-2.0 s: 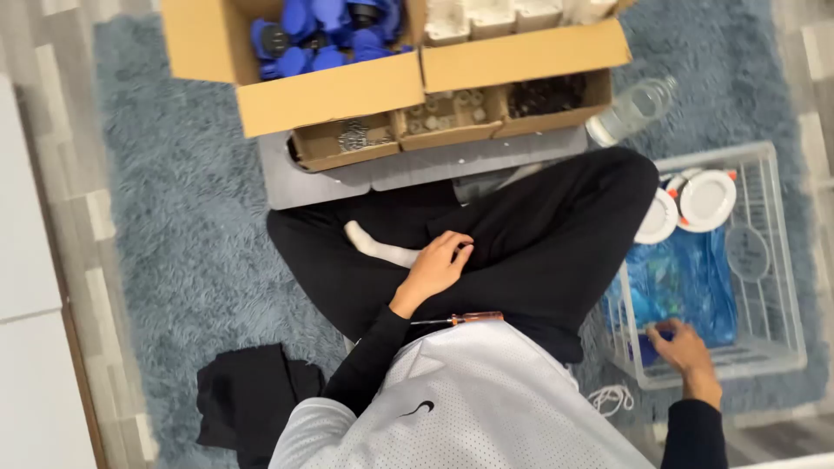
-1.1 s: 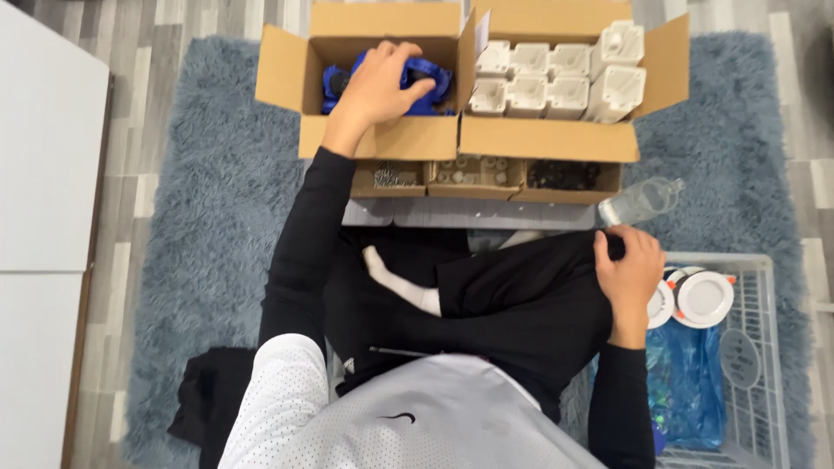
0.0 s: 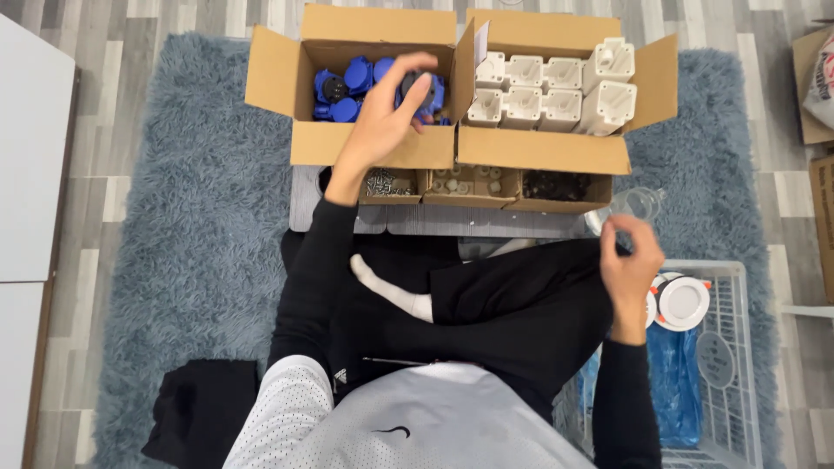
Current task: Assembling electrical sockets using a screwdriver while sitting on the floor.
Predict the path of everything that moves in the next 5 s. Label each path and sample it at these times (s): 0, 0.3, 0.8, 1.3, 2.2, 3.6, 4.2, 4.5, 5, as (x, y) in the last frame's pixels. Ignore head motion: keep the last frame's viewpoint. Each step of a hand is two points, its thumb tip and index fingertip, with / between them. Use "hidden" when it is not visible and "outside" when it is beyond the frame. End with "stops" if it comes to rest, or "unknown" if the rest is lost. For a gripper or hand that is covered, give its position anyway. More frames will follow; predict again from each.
blue socket with flip lid: (420, 94) (418, 184) (422, 245) (421, 241) (436, 229) stops
black rubber gasket: hidden hidden hidden hidden (541, 191) (442, 231) (436, 223) stops
left hand: (427, 81)/(438, 65) (425, 215)/(426, 155) (434, 264)/(431, 229) (433, 261)/(436, 224) (446, 246)/(436, 214) (431, 240)/(435, 240) (425, 235)/(429, 236) stops
right hand: (613, 224)/(610, 223) (557, 187)/(559, 186) (543, 187)/(551, 193) (534, 182)/(558, 179) (558, 198)/(557, 191) (455, 242)/(453, 238) (450, 237)/(448, 235) stops

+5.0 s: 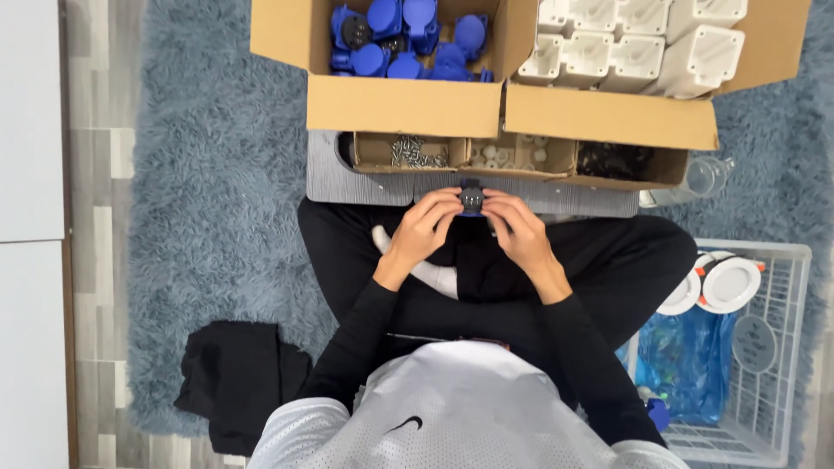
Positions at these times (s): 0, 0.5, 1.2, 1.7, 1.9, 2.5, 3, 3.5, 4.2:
blue socket with flip lid: (472, 201) (471, 201) (470, 200) (470, 200) (471, 202) (479, 215) (483, 220) (482, 227) (460, 236)
black rubber gasket: (472, 198) (471, 199) (470, 198) (470, 198) (471, 200) (479, 214) (483, 219) (482, 228) (460, 234)
left hand: (459, 208)/(465, 207) (459, 211)/(462, 213) (473, 218)/(458, 181) (475, 217)/(458, 183) (474, 219)/(458, 184) (479, 230)/(464, 196) (483, 235)/(469, 202) (465, 223)/(464, 212) (442, 232)/(438, 238)
right hand: (484, 208)/(482, 207) (485, 211)/(484, 211) (486, 212)/(482, 211) (483, 212)/(482, 212) (482, 215)/(483, 213) (494, 204)/(495, 202) (498, 210)/(500, 207) (500, 218)/(502, 215) (683, 59)/(725, 45)

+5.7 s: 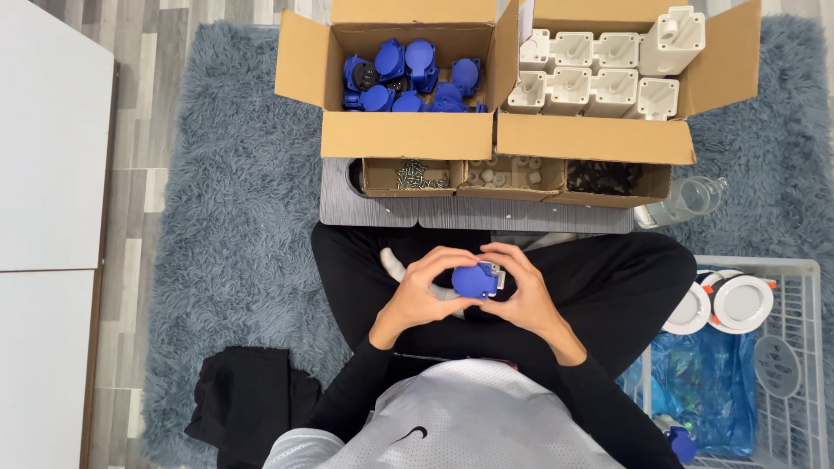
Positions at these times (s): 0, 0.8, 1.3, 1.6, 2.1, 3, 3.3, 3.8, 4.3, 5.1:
blue socket with flip lid: (474, 280) (477, 280) (473, 278) (451, 278) (432, 272) (434, 277) (431, 276) (430, 273) (431, 273) (437, 278)
white socket housing: (495, 276) (496, 275) (492, 274) (456, 261) stops
small white cable grommet: hidden hidden hidden hidden hidden hidden hidden (483, 266) (473, 270) (468, 273)
left hand: (481, 300)/(477, 263) (483, 298)/(482, 265) (482, 305)/(477, 257) (466, 274)/(462, 236) (444, 262)/(447, 243) (449, 272)/(448, 250) (445, 270)/(446, 249) (442, 265)/(444, 244) (448, 269)/(443, 245) (455, 273)/(451, 248)
right hand: (474, 301)/(478, 258) (475, 297)/(480, 256) (472, 292)/(477, 256) (457, 294)/(454, 258) (480, 178)/(494, 173) (477, 174)/(498, 185) (494, 172)/(488, 169) (481, 274)/(475, 257) (475, 279)/(472, 262) (469, 280)/(463, 269)

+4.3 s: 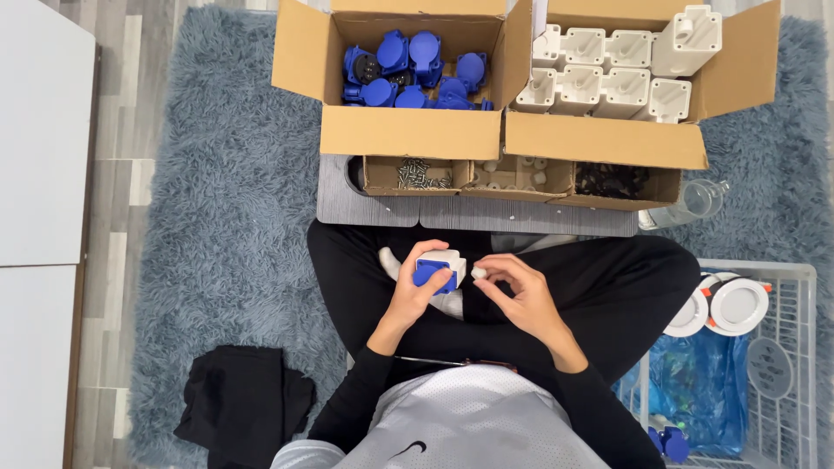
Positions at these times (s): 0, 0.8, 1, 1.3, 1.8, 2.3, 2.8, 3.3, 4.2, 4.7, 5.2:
blue socket with flip lid: (434, 275) (440, 280) (443, 282) (450, 288) (476, 303) (479, 317) (458, 292) (446, 236) (457, 217) stops
white socket housing: (450, 263) (454, 267) (457, 267) (459, 271) (475, 280) (479, 296) (470, 276) (449, 239) (456, 224) stops
orange-handled screwdriver: (464, 362) (464, 362) (464, 362) (464, 362) (464, 362) (464, 362) (464, 362) (470, 364) (491, 332) (522, 202) (469, 181)
left hand: (451, 271)/(446, 246) (459, 276)/(455, 249) (462, 279)/(457, 251) (473, 288)/(463, 258) (500, 307)/(480, 265) (500, 322)/(491, 288) (484, 300)/(475, 263) (459, 251)/(446, 215) (472, 229)/(447, 206) (473, 235)/(459, 201) (456, 228)/(435, 199)
right hand: (480, 281)/(477, 264) (474, 283)/(468, 272) (477, 284)/(474, 277) (481, 286)/(481, 282) (496, 274)/(490, 281) (497, 271)/(477, 296) (492, 275)/(482, 309) (477, 372)/(484, 377) (502, 340)/(498, 324) (547, 214)/(583, 201) (465, 188)/(485, 178)

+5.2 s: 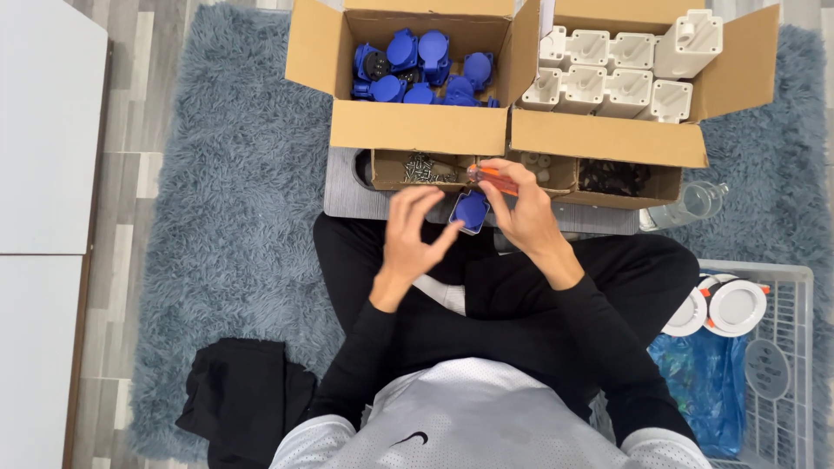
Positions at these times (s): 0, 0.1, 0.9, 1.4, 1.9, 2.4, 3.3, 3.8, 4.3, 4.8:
orange-handled screwdriver: (477, 175) (475, 173) (537, 178) (540, 180) (548, 180) (552, 186) (574, 195) (543, 177) (514, 175) (518, 181)
small metal screw: hidden hidden (427, 164) (432, 165) (436, 164) (441, 177) (480, 219) (487, 207) (488, 208) hidden
left hand: (462, 222)/(443, 193) (445, 209)/(427, 183) (427, 170)/(428, 155) (428, 167)/(434, 160) (432, 167)/(432, 162) (437, 177)/(441, 178) (475, 231)/(473, 205) (482, 238)/(470, 201) (489, 242)/(471, 208) (489, 243)/(474, 211)
right hand: (472, 182)/(492, 172) (477, 181)/(497, 171) (573, 181)/(595, 175) (574, 179)/(596, 173) (587, 180)/(610, 174) (593, 183)/(615, 173) (604, 181)/(647, 148) (558, 160)/(588, 120) (518, 176)/(525, 129) (514, 185)/(508, 139)

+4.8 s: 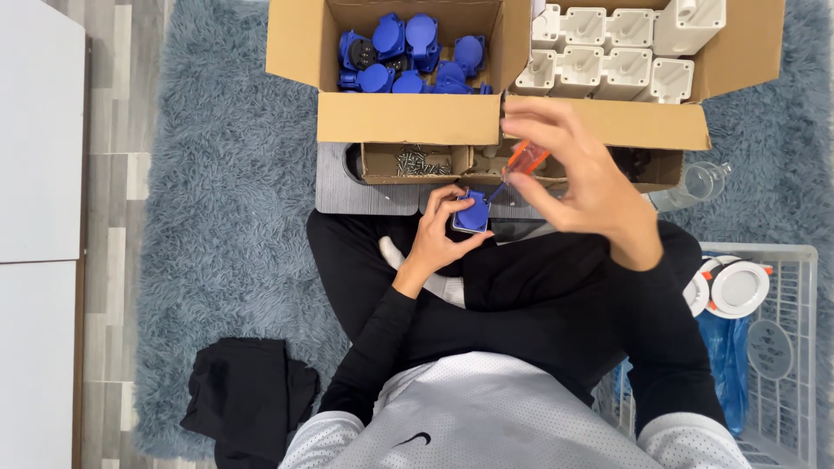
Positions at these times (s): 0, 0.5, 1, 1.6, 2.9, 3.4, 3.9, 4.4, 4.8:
right hand: (509, 175)/(501, 127) (497, 167)/(507, 125) (523, 180)/(503, 130) (523, 179)/(504, 120) (501, 167)/(502, 130) (526, 191)/(500, 146) (486, 169)/(495, 130) (501, 183)/(497, 142) (499, 189)/(488, 145)

